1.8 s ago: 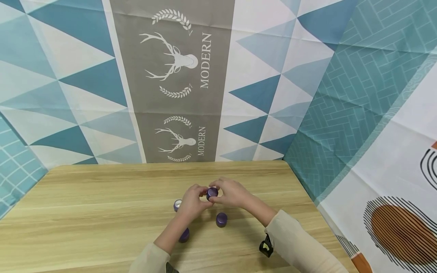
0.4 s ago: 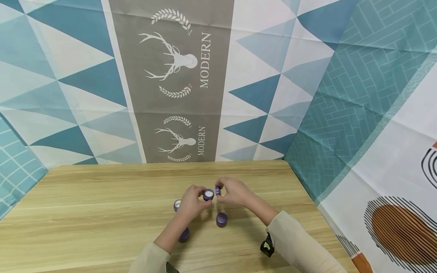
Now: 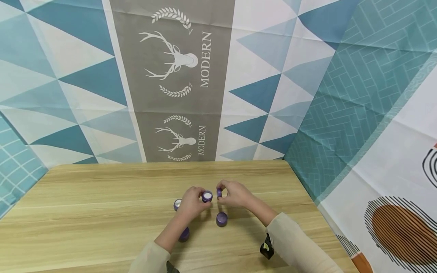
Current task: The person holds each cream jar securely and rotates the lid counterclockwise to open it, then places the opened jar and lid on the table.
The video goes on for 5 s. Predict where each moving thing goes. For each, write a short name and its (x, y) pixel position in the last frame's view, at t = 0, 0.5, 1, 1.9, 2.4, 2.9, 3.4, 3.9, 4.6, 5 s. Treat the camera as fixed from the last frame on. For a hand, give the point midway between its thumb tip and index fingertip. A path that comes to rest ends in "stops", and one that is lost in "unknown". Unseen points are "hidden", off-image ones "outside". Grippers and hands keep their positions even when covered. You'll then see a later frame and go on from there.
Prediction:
left hand: (204, 201) (204, 203) (202, 204) (204, 204) (203, 203) (203, 203) (204, 205) (204, 204) (208, 212) (210, 217)
right hand: (214, 196) (214, 198) (212, 201) (214, 202) (211, 202) (213, 201) (213, 201) (215, 201) (219, 206) (218, 215)

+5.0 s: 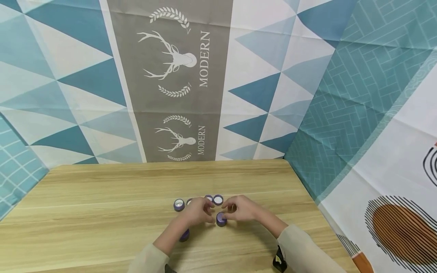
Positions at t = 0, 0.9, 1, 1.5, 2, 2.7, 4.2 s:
purple cream jar with lid: (221, 219) (221, 216) (221, 215) (218, 209) (217, 206) stops
right hand: (218, 215) (216, 220) (216, 218) (214, 213) (211, 209) (210, 210) (209, 206)

